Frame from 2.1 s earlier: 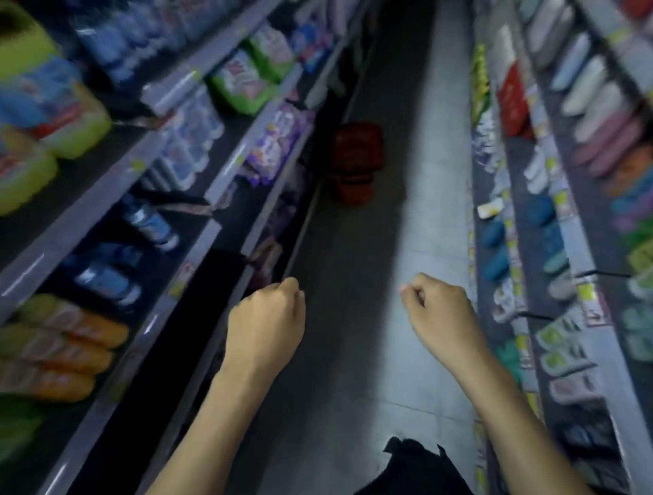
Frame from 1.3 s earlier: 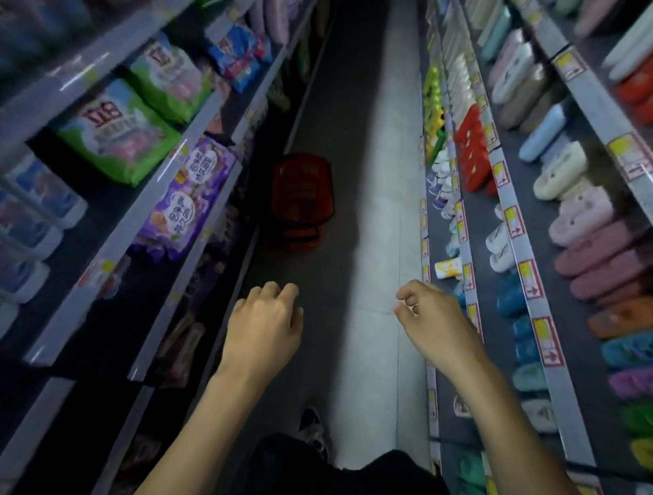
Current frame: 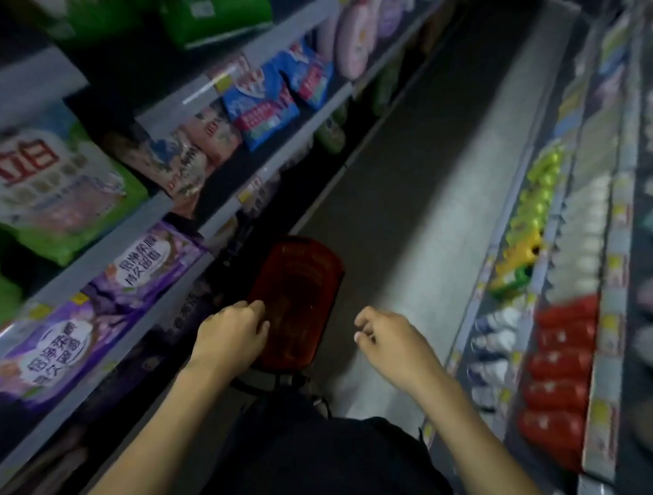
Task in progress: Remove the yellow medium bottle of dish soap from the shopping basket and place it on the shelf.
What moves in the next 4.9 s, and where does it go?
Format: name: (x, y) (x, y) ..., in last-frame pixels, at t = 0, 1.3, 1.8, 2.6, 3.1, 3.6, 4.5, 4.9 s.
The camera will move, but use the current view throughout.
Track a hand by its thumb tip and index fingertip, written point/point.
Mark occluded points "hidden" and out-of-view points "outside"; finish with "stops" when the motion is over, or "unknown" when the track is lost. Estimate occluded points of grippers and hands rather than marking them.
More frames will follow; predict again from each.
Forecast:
yellow dish soap pump bottle: hidden (274, 311) (269, 309) (252, 302) outside hidden hidden hidden

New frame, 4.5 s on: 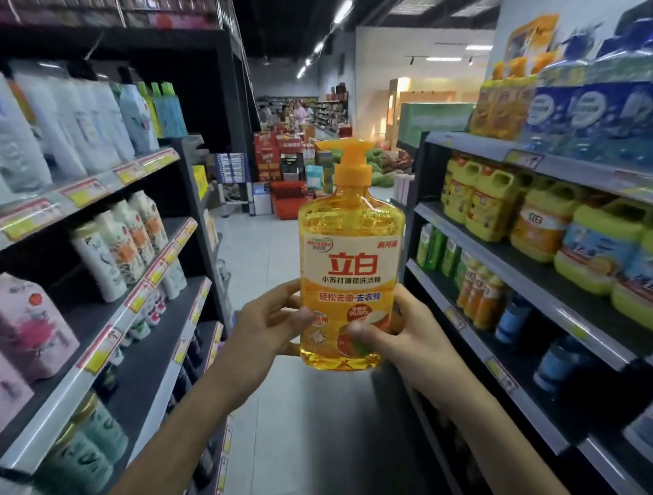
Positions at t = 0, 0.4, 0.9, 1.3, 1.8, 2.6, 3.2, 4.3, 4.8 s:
yellow dish soap pump bottle: (350, 276) (322, 190) (368, 149) (394, 132) (403, 103) (443, 100) (458, 103) (435, 113) hidden
left hand: (315, 302)/(317, 283) (304, 206)/(312, 200) (358, 167)/(368, 162) (385, 145)/(394, 139) (402, 112)/(414, 111) (449, 110)/(459, 109) (456, 132)/(469, 112) (440, 176)/(452, 168) (400, 325)/(391, 312)
right hand: (345, 327)/(356, 288) (317, 216)/(332, 204) (367, 171)/(381, 164) (394, 152)/(405, 145) (409, 122)/(424, 116) (449, 116)/(451, 106) (459, 127)/(485, 116) (454, 179)/(468, 175) (338, 369)/(325, 367)

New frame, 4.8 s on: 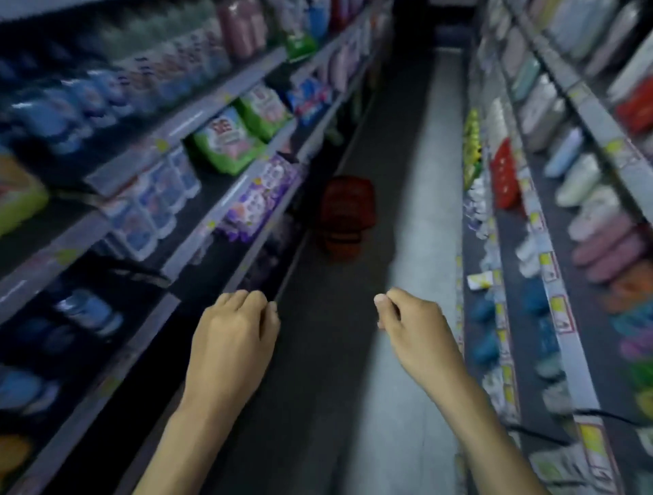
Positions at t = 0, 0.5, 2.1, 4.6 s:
left hand: (263, 305)/(257, 327) (340, 236)/(341, 224) (374, 107)/(368, 109) (338, 172)/(333, 175)
right hand: (381, 293)/(390, 321) (427, 246)/(420, 240) (408, 95)/(403, 98) (344, 170)/(340, 178)

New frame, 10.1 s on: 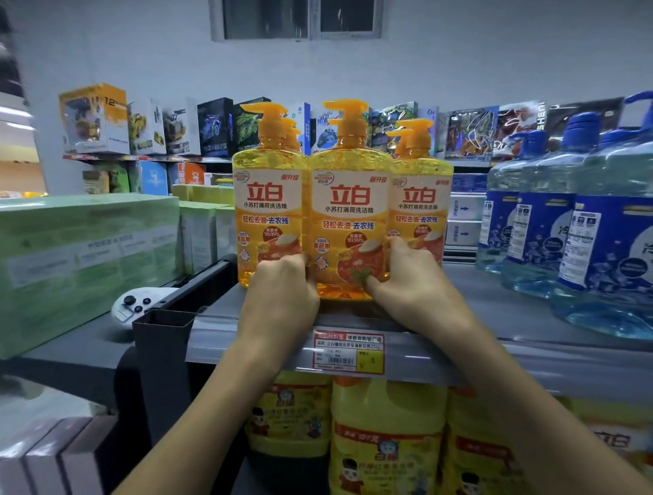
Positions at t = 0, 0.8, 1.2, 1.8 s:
left hand: (304, 261)/(311, 267) (351, 276)/(344, 248) outside unknown
right hand: (362, 273)/(376, 250) (428, 270)/(432, 250) unknown

